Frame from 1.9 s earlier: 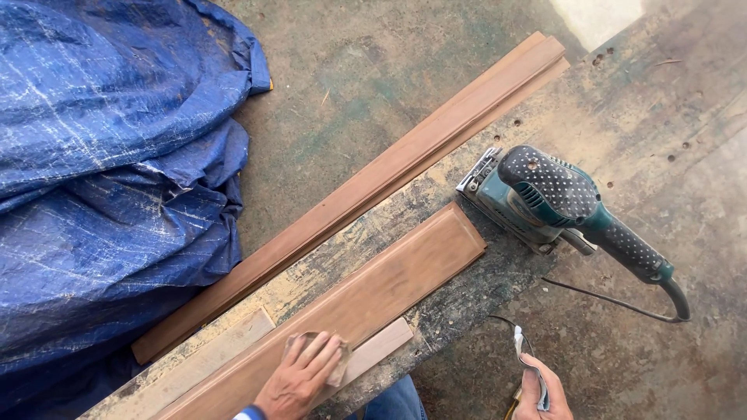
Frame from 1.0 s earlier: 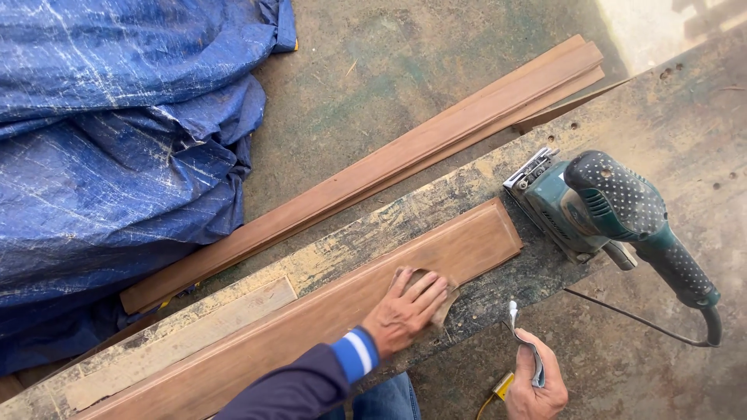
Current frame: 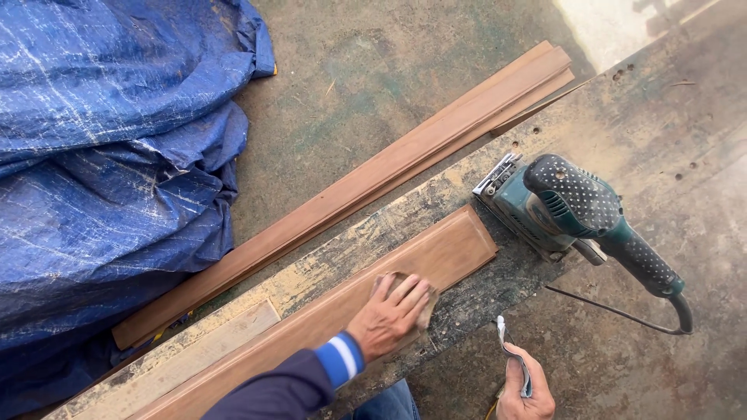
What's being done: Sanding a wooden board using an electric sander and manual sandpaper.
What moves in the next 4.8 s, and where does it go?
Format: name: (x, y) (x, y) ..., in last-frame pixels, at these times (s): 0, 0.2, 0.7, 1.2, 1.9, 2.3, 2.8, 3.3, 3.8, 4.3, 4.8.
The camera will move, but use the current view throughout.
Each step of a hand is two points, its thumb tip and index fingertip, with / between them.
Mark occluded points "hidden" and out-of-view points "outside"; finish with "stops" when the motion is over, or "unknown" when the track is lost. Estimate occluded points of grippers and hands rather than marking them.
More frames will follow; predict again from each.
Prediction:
brown sandpaper piece: (409, 300) (431, 276) (481, 246) (248, 386) (257, 391) (241, 408) outside outside (264, 406) (306, 383) (290, 392)
blue-white folded sandpaper: (515, 356) (513, 354) (520, 360) (482, 259) (349, 329) (447, 283) (392, 315) (376, 346) (432, 300) (415, 302) (416, 301)
left hand: (409, 320)/(426, 290) (425, 304)/(449, 270) (474, 268)/(497, 238) (243, 409)/(261, 381) (257, 417)/(267, 388) outside/(252, 405) outside outside outside/(282, 398) (312, 408)/(324, 375) (298, 417)/(305, 381)
right hand: (513, 359)/(512, 347) (511, 358)/(511, 345) (518, 365)/(518, 352) (469, 275)/(466, 251) (349, 348)/(330, 326) (433, 297)/(423, 277) (390, 332)/(376, 312) (376, 361)/(360, 346) (430, 317)/(417, 297) (410, 323)/(397, 301) (413, 322)/(398, 300)

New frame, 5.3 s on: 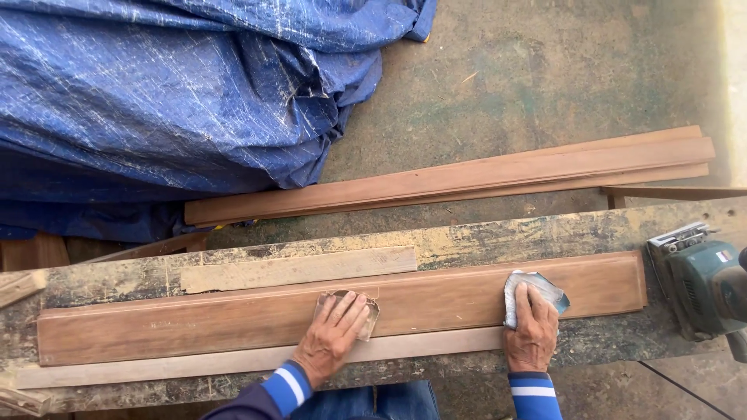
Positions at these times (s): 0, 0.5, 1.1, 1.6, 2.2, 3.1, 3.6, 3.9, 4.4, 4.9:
brown sandpaper piece: (349, 314) (360, 311) (362, 312) (479, 286) (504, 285) (590, 266) (335, 312) (339, 318) (365, 314) (319, 336)
blue-white folded sandpaper: (535, 295) (539, 294) (590, 304) (588, 310) (629, 381) (616, 357) (541, 265) (424, 295) (456, 295) (511, 290)
left hand: (355, 328)/(373, 309) (366, 326)/(386, 306) (369, 330)/(384, 304) (474, 305)/(500, 281) (502, 298)/(527, 280) (575, 284)/(607, 264) (328, 334)/(351, 310) (332, 339)/(355, 318) (355, 334)/(379, 316) (311, 354)/(333, 329)
right hand: (519, 313)/(520, 285) (523, 317)/(523, 283) (570, 324)/(576, 294) (574, 326)/(582, 301) (620, 382)/(636, 369) (610, 360)/(625, 345) (528, 286)/(521, 266) (419, 304)/(409, 291) (461, 310)/(444, 292) (512, 303)/(497, 286)

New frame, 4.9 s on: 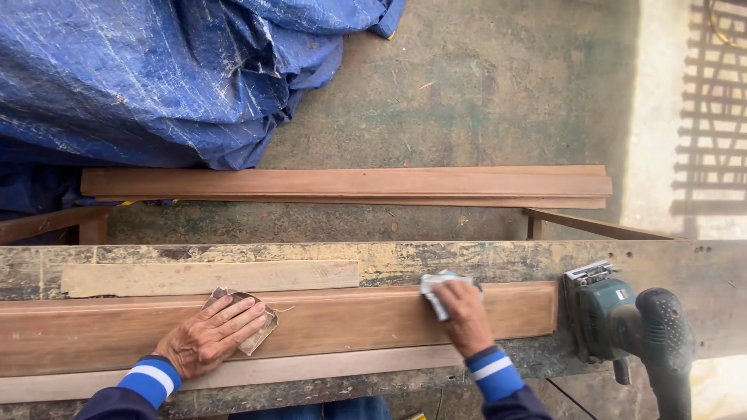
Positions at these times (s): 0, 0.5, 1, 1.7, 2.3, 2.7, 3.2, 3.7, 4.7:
brown sandpaper piece: (245, 320) (248, 315) (172, 309) (139, 303) (139, 304) (141, 299) (196, 299) (193, 300) (187, 300)
blue-white folded sandpaper: (447, 292) (480, 287) (470, 279) (357, 281) (360, 279) (314, 274) (356, 274) (397, 270) (496, 273)
left hand: (233, 338)/(262, 314) (238, 335)/(265, 310) (173, 326)/(195, 304) (134, 323)/(155, 297) (135, 324)/(153, 297) (141, 323)/(160, 296) (227, 303)/(207, 280) (224, 303)/(204, 280) (220, 302)/(196, 279)
right hand: (446, 304)/(435, 286) (484, 298)/(474, 283) (480, 295)/(471, 276) (351, 290)/(339, 278) (355, 292)/(346, 277) (321, 284)/(304, 272) (359, 289)/(346, 277) (398, 283)/(389, 274) (500, 297)/(490, 273)

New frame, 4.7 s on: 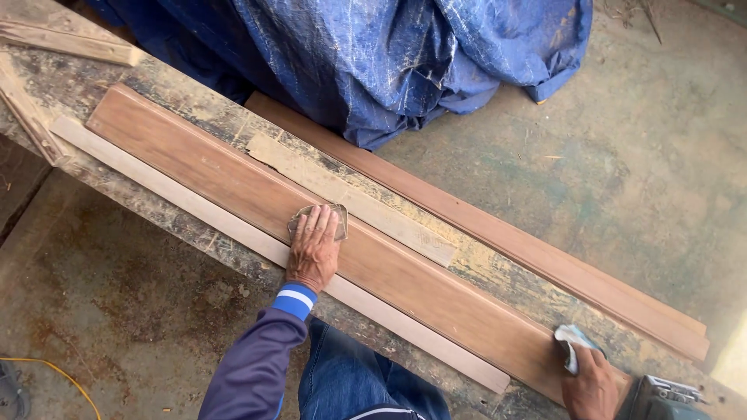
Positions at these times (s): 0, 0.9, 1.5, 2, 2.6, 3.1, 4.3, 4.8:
brown sandpaper piece: (319, 224) (318, 230) (324, 228) (350, 239) (342, 240) stops
blue-white folded sandpaper: (577, 345) (427, 327) (473, 347) (483, 351) (549, 400) (565, 408) (359, 286) (363, 293)
left hand: (338, 239)/(334, 211) (321, 246)/(336, 226) (325, 245)/(340, 225) (360, 257)/(364, 232) (354, 257)/(358, 233) (352, 256)/(357, 231) (345, 257)/(356, 233) (342, 256)/(356, 233)
right hand: (571, 369)/(571, 342) (412, 336)/(411, 320) (458, 352)/(458, 336) (463, 357)/(465, 343) (540, 409)/(539, 391) (547, 408)/(551, 394) (348, 301)/(344, 283) (355, 304)/(349, 291)

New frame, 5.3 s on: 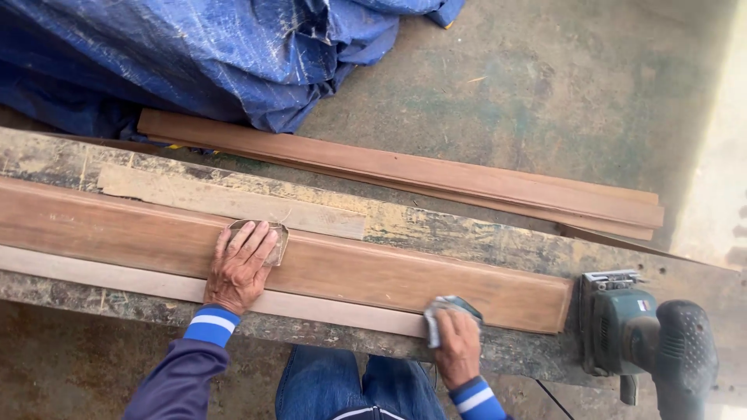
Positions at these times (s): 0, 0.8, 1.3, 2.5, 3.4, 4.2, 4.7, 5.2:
brown sandpaper piece: (258, 243) (448, 289) (385, 262) (453, 280) (405, 263) (422, 273) (508, 286) (529, 289)
blue-white folded sandpaper: (451, 316) (507, 336) (436, 284) (527, 315) (526, 314) (531, 315) (558, 364) (543, 372)
left hand: (271, 261)/(276, 232) (435, 303)/(464, 296) (369, 276)/(400, 269) (434, 290)/(469, 288) (382, 271)/(423, 269) (410, 288)/(443, 280) (486, 298)/(523, 295) (508, 301)/(545, 295)
right hand: (435, 328)/(434, 310) (511, 334)/(516, 332) (434, 298)/(445, 280) (513, 316)/(523, 305) (510, 320)/(522, 299) (520, 321)/(529, 305) (549, 360)/(562, 356) (533, 370)/(547, 364)

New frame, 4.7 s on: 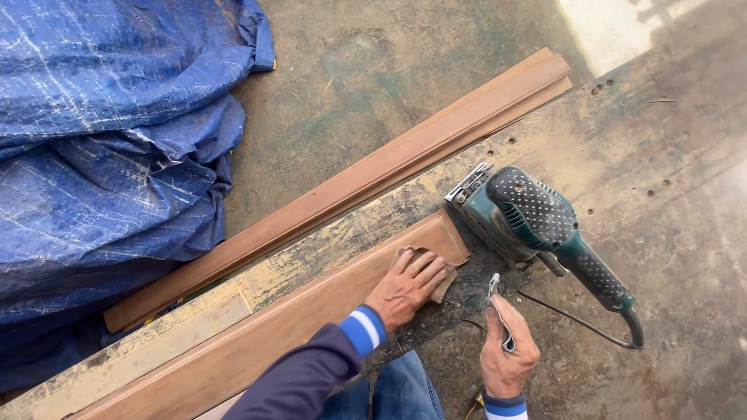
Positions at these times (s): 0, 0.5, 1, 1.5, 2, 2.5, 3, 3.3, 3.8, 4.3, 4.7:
brown sandpaper piece: (427, 272) (448, 257) (435, 267) (408, 258) (261, 371) (251, 388) (260, 379) (248, 380) (205, 410) (321, 352) (248, 399)
blue-white folded sandpaper: (498, 309) (498, 323) (495, 323) (496, 315) (451, 272) (449, 259) (407, 294) (306, 370) (300, 375) (407, 308) (406, 309)
left hand: (419, 296)/(443, 269) (441, 281)/(463, 252) (430, 288)/(453, 256) (412, 274)/(428, 248) (269, 388)/(273, 359) (259, 409)/(262, 378) (269, 400)/(271, 370) (257, 401)/(261, 372) outside/(218, 404) (332, 382)/(334, 347) (258, 419)/(264, 391)
right hand: (490, 312)/(496, 299) (490, 328)/(495, 315) (489, 324)/(494, 310) (490, 317)/(495, 303) (445, 289)/(436, 270) (435, 275)/(428, 259) (402, 300)/(396, 287) (312, 376)/(302, 360) (291, 385)/(285, 372) (404, 324)/(394, 305) (406, 331)/(393, 308)

